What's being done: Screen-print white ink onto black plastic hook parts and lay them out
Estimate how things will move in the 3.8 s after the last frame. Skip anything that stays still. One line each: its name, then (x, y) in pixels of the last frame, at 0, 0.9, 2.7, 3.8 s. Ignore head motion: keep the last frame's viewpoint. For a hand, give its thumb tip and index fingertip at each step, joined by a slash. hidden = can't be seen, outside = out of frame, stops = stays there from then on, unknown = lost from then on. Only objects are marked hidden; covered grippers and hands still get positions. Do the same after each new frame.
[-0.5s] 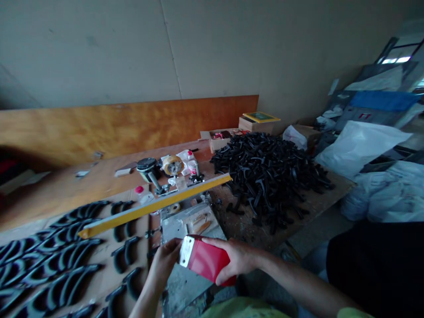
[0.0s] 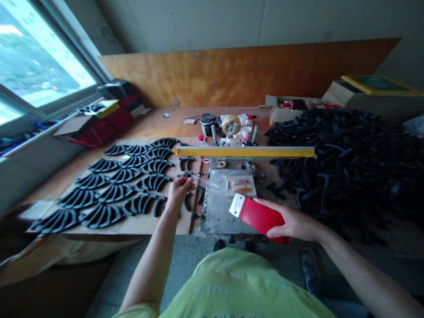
red tape dispenser: (260, 217) (268, 215) (280, 155) (280, 155)
strip of clear tape: (211, 192) (202, 191) (224, 194) (224, 190)
left hand: (196, 179)/(193, 183) (181, 180)/(179, 183) (210, 194)/(213, 189) (207, 177)/(207, 176)
right hand: (269, 234)/(255, 200) (277, 232)/(260, 199) (263, 164)/(262, 161) (240, 209)/(239, 209)

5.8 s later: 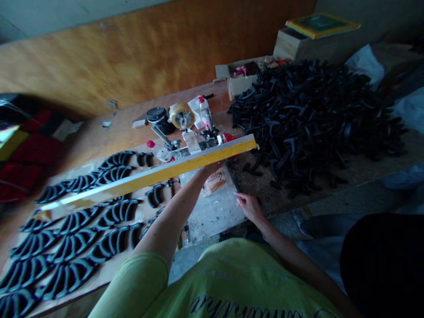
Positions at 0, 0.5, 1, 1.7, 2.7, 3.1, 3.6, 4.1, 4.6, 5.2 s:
strip of clear tape: (230, 180) (231, 179) (231, 178) (231, 179) (233, 185) (234, 187) (234, 188) (235, 187) stops
right hand: (238, 199)/(235, 192) (239, 199)/(235, 192) (239, 199)/(234, 193) (239, 200)/(234, 192) (238, 200)/(234, 192) (238, 200)/(234, 192) (236, 199)/(232, 192) (238, 198)/(235, 188) (239, 189)/(236, 186) (235, 185)/(236, 184)

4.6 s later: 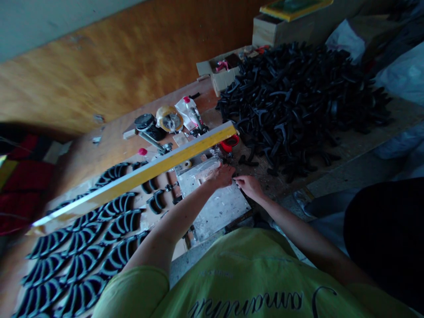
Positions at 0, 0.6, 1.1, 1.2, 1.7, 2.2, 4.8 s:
red tape dispenser: (229, 142) (229, 142) (229, 142) (229, 142) (229, 142) (229, 142) (252, 164)
left hand: (230, 181)/(232, 174) (229, 181)/(236, 178) (229, 181)/(233, 180) (230, 181)/(233, 180) (230, 180)/(235, 174) (229, 180)/(234, 174) (200, 174)/(201, 173)
right hand: (237, 181)/(234, 179) (233, 179)/(234, 178) (238, 186)/(235, 186) (237, 188)/(237, 189) (238, 188)/(234, 179) (238, 189)/(233, 179) (248, 171)/(252, 150)

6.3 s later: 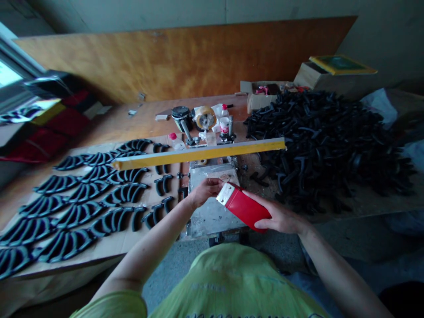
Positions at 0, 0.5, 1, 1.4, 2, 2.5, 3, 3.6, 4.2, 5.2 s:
red tape dispenser: (244, 206) (243, 214) (266, 208) (272, 173) (247, 138) (236, 140) stops
strip of clear tape: hidden (219, 188) (209, 187) (226, 201) (193, 215) (198, 207) (198, 216) (215, 200) (219, 198) (222, 196)
left hand: (227, 186)/(225, 189) (218, 186)/(214, 188) (179, 179)/(177, 180) (217, 202)/(217, 203) (184, 220)/(180, 218) (188, 214)/(187, 217) (173, 225)/(170, 227) (189, 200)/(186, 202) (201, 202)/(195, 197) (204, 200)/(198, 202)
right hand: (255, 225)/(244, 192) (256, 229)/(245, 192) (274, 221)/(260, 190) (264, 187)/(260, 168) (240, 144)/(241, 135) (242, 165)/(238, 162) (218, 211)/(212, 199) (240, 200)/(241, 194) (243, 193)/(244, 191) (243, 191)/(243, 186)

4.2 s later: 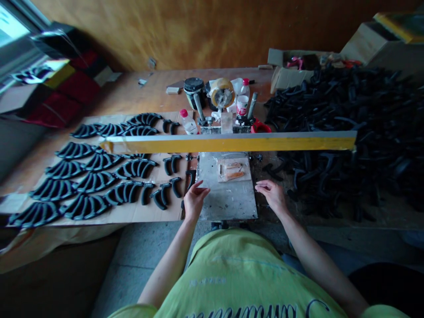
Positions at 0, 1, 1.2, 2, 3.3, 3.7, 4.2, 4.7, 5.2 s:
strip of clear tape: (229, 187) (231, 186) (232, 185) (231, 183) (233, 182) stops
left hand: (209, 189)/(203, 182) (212, 187)/(206, 188) (212, 186)/(206, 187) (210, 183)/(207, 185) (222, 187)/(223, 183) stops
right hand: (256, 186)/(256, 184) (255, 184)/(256, 178) (254, 184)/(254, 180) (253, 182)/(253, 179) (246, 185)/(241, 182) (246, 183)/(241, 180) (254, 183)/(250, 177) (254, 186)/(250, 179) (249, 187)/(251, 177)

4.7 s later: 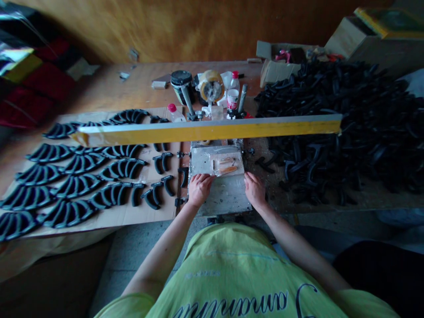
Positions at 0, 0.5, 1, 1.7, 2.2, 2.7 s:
left hand: (212, 180)/(215, 176) (213, 180)/(216, 177) (211, 180)/(216, 177) (202, 178)/(201, 170) (205, 176)/(207, 172) (206, 179)/(210, 177)
right hand: (247, 180)/(243, 173) (243, 181)/(244, 171) (238, 172)/(235, 162) (239, 182)/(238, 170) stops

